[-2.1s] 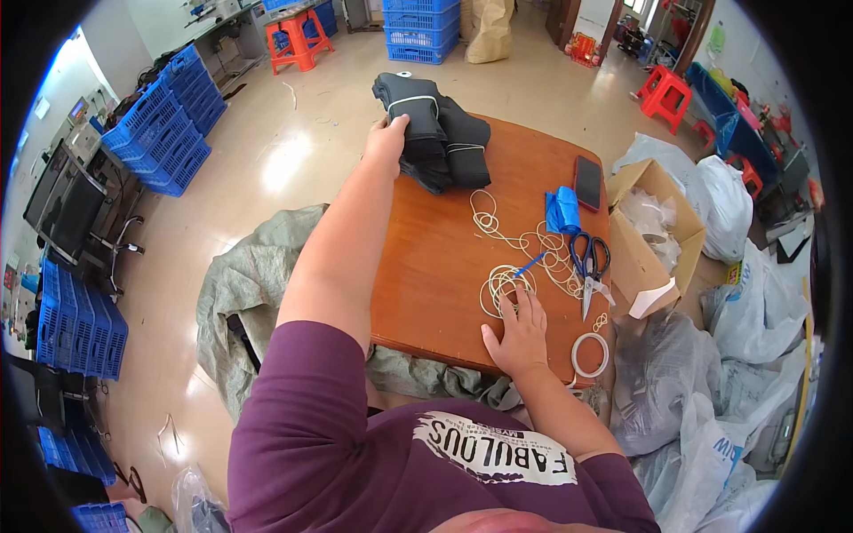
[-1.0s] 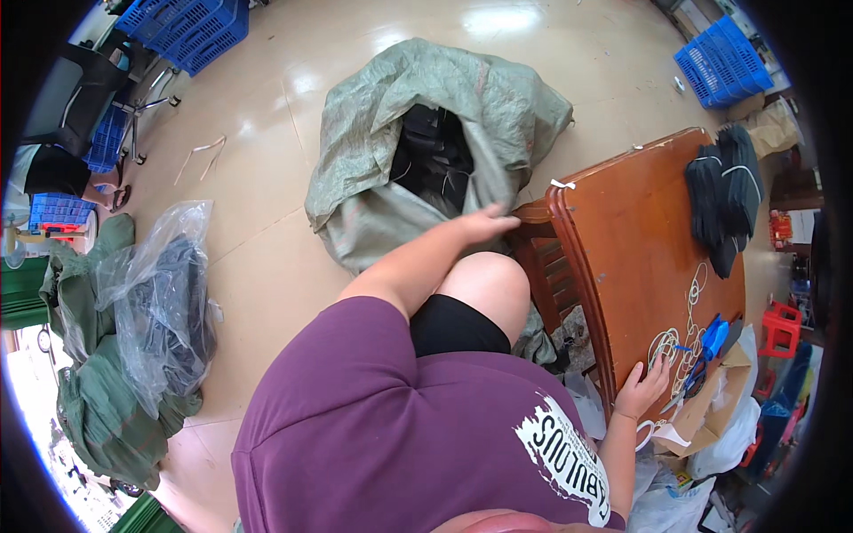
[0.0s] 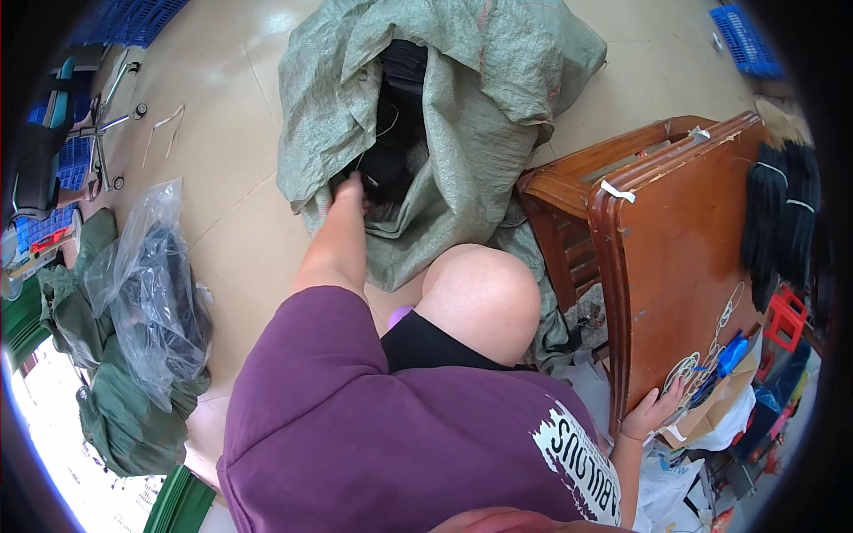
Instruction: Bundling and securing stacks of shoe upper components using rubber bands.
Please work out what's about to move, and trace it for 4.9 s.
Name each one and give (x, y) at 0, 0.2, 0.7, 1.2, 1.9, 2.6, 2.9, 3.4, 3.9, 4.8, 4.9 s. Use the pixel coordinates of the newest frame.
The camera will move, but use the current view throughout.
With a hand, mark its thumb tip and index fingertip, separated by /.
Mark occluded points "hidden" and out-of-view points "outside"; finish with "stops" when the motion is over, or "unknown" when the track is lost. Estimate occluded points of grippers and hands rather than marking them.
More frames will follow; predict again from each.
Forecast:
stack of black shoe uppers: hidden hidden hidden (365, 119) (375, 137) (460, 256) (642, 439) (636, 446) (616, 468) (603, 445) (621, 382)
pale rubber band: hidden hidden hidden (372, 133) (381, 130) (426, 180) (637, 411) (642, 426) (616, 449) (557, 433) (560, 423)
left hand: (358, 169)/(359, 184) (342, 167)/(341, 179) (358, 117)/(346, 124) (326, 96)/(319, 103) (338, 134)/(335, 136) (301, 261)/(415, 149) (594, 472)/(697, 406) (593, 507)/(634, 457) (561, 505)/(651, 456) (561, 494)/(634, 420) (602, 404)/(631, 378)

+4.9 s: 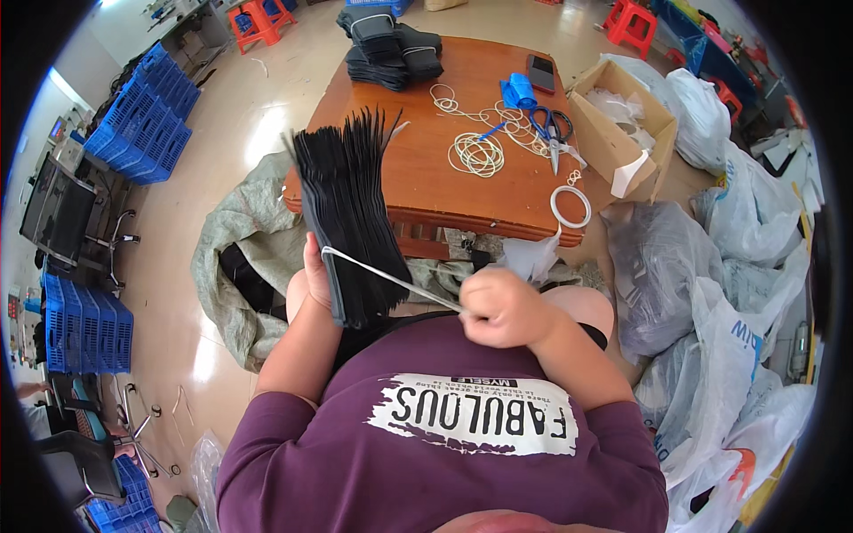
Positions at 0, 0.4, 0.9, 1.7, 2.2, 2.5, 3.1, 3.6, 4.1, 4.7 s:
stack of black shoe uppers: (346, 220) (358, 198) (359, 194) (405, 193) (338, 197) (269, 158) (386, 150) (393, 157) stops
pale rubber band: (397, 280) (378, 270) (401, 265) (451, 228) (468, 289) (497, 276) (486, 279) (489, 277) (486, 270) (496, 140)
left hand: (303, 235)/(366, 211) (320, 203)/(366, 181) (363, 209)/(324, 185) (406, 221)/(352, 189) (316, 199)/(318, 199) (285, 167)/(228, 167) (406, 203)/(413, 160) (400, 158)/(397, 125) (393, 173)/(386, 129) (381, 191)/(386, 128)
right hand: (467, 316)/(486, 316) (420, 352)/(412, 341) (427, 374)/(424, 370) (449, 259)/(456, 260) (469, 283)/(476, 293) (502, 262)/(498, 274) (487, 271)/(488, 279) (483, 275)/(486, 281) (482, 268)/(482, 275) (493, 146)/(496, 143)

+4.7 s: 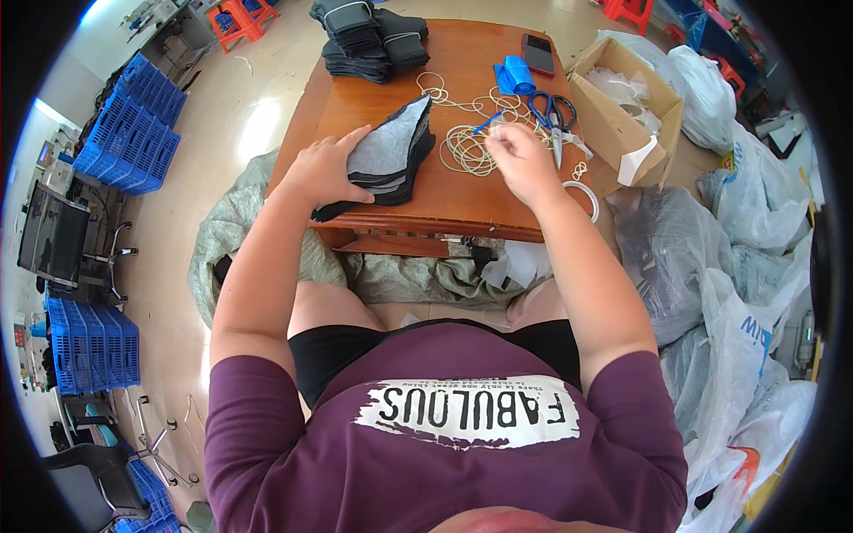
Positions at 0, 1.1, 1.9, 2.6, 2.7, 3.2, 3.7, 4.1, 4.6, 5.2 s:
stack of black shoe uppers: (384, 160) (376, 164) (367, 174) (367, 174) (367, 174) (367, 174) (367, 174) (367, 174) (362, 181) (368, 160)
white tape roll: (581, 201) (568, 197) (476, 268) (458, 249) (450, 236) (369, 211) (359, 176) (335, 139) (376, 170) (373, 169)
translucent white backing film scraps: (520, 263) (528, 258) (470, 280) (403, 305) (398, 290) (355, 247) (331, 254) (342, 238) (339, 241) (348, 247)
black shoe upper piece: hidden hidden hidden hidden hidden (366, 161) (366, 161) (348, 181) (351, 179) (344, 174)
left hand: (366, 198)/(367, 127) (355, 219)/(326, 155) (453, 317)/(464, 304) (420, 263)/(431, 250) (394, 248)/(400, 234) (380, 255)/(375, 226) (329, 222)/(312, 202) (342, 209)/(328, 181) (344, 200)/(336, 181) (351, 193)/(341, 183)
right hand: (487, 140)/(490, 137) (562, 197)/(559, 202) (446, 307)/(416, 272) (426, 265)/(418, 235) (421, 255)/(418, 235) (364, 242)/(355, 227) (359, 211)/(361, 199) (336, 180)/(343, 170) (357, 190)/(361, 184) (351, 186)/(359, 179)

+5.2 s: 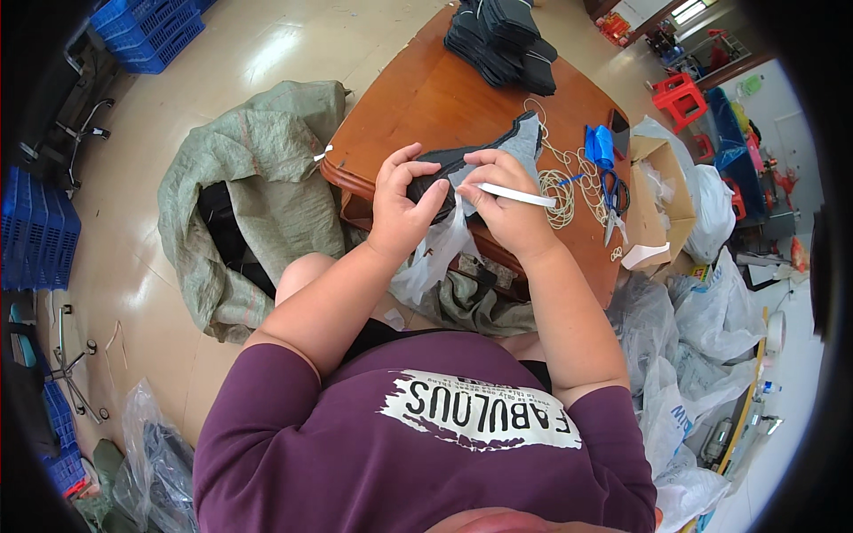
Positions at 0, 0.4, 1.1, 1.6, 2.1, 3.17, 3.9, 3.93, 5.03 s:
stack of black shoe uppers: (480, 167) (478, 173) (478, 173) (478, 173) (515, 189) (578, 219) stops
white tape roll: (516, 196) (517, 200) (652, 368) (496, 318) (475, 313) (494, 321) stops
translucent white backing film scraps: (437, 253) (436, 253) (592, 294) (470, 290) (466, 289) (468, 294) (467, 294) (467, 294) (471, 301)
black shoe upper piece: (446, 167) (447, 166) (486, 192) (470, 177) (515, 177) (523, 172) (530, 174) (528, 173) (627, 261)
left hand: (441, 188)/(434, 172) (439, 184)/(435, 185) (412, 161)/(421, 160) (380, 156)/(367, 144) (448, 203)/(468, 155) (456, 185)/(465, 145) (452, 180)/(473, 149) (451, 180)/(473, 149) (557, 254)/(588, 231)
right hand: (462, 189)/(472, 185) (462, 191)/(473, 186) (643, 343)/(646, 346) (458, 332)/(457, 325) (444, 329)/(452, 326) (465, 334)/(467, 330) stops

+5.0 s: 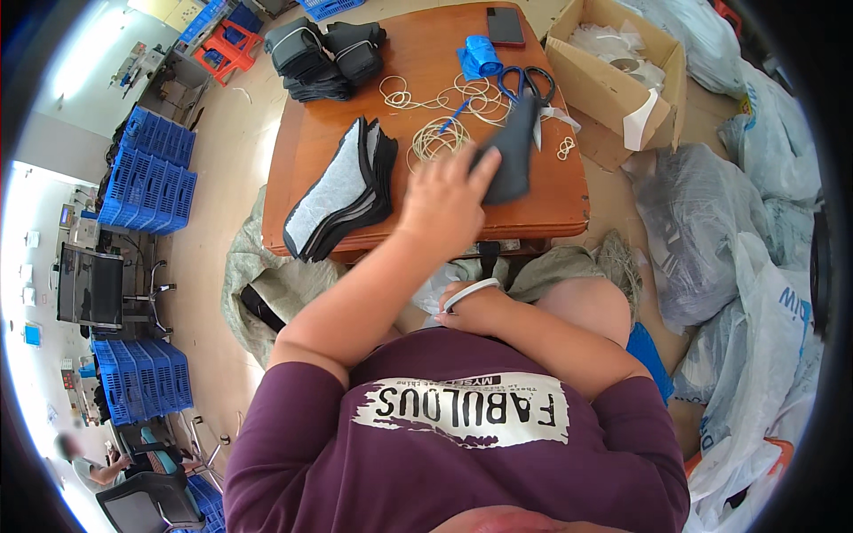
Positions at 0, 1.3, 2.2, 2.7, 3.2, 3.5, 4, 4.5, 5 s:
white tape roll: (471, 293) (467, 292) (506, 269) (491, 276) (493, 292) (485, 298) (496, 289) stops
translucent white backing film scraps: (437, 288) (421, 290) (428, 306) (434, 318) (443, 285) (448, 266) (434, 313) (437, 313) (440, 309)
black shoe upper piece: (507, 160) (497, 186) stops
black shoe upper piece: (331, 187) (326, 168) (452, 244) (400, 266) (419, 290) (394, 242) (441, 271) stops
left hand: (464, 201)/(479, 155) (315, 200)/(309, 172) (433, 300)/(427, 235) (405, 253)/(434, 236) (427, 280)/(443, 256) (404, 246)/(405, 218) (438, 291)/(449, 273) (427, 296)/(437, 277) (435, 287)/(442, 272)
right hand: (437, 323)/(446, 313) (433, 314)/(443, 309) (453, 280)/(446, 259) (432, 301)/(437, 275) (444, 295)/(447, 288) (450, 306)/(452, 303) (452, 289)/(459, 287) (453, 287)/(468, 271) (454, 280)/(463, 270)

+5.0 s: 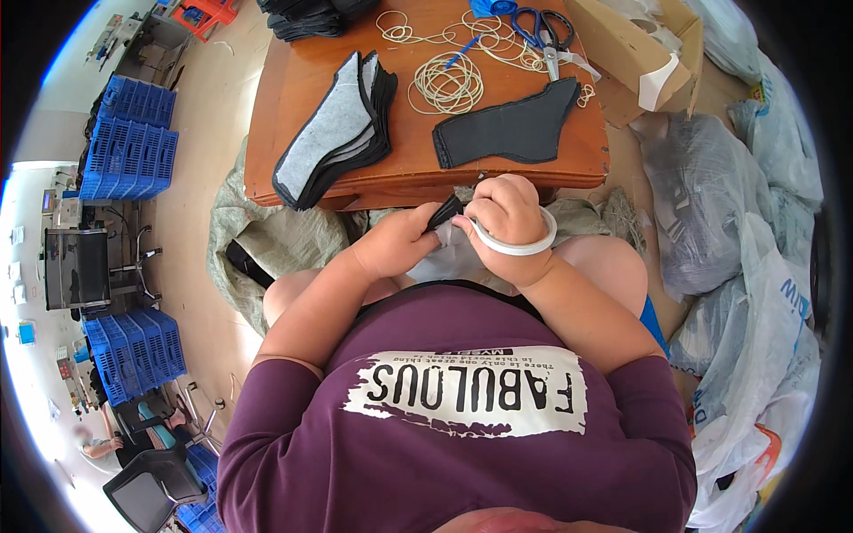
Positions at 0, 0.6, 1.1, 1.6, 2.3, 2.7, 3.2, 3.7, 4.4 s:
white tape roll: (514, 236) (508, 258) (487, 241) (490, 237) (472, 234) (468, 236) (471, 241) (471, 241) (487, 244)
translucent white backing film scraps: (446, 260) (444, 262) (443, 264) (440, 260) (436, 256) (434, 256) (437, 239) (419, 246) hidden
black shoe upper piece: (443, 221) (427, 231) (294, 178) (419, 210) (502, 119) (518, 137) stops
black shoe upper piece: (325, 127) (325, 127) (325, 127) (325, 127) (325, 127) (325, 127) (332, 118) (319, 108) (414, 225)
left hand: (439, 236)/(447, 219) (426, 194)/(445, 204) (202, 148)/(239, 125) (415, 160)/(426, 159) (515, 101)/(507, 60) (468, 113)/(474, 84) (329, 170)/(302, 123) (319, 163)/(291, 118) (414, 185)/(431, 163)
right hand: (462, 228)/(474, 218) (456, 242)/(456, 235) (462, 274)/(467, 260) (442, 262)/(451, 267) (433, 259)/(442, 252) (431, 263)/(438, 256) (432, 267)/(441, 260) (425, 272)/(437, 257) (429, 271)/(413, 247)

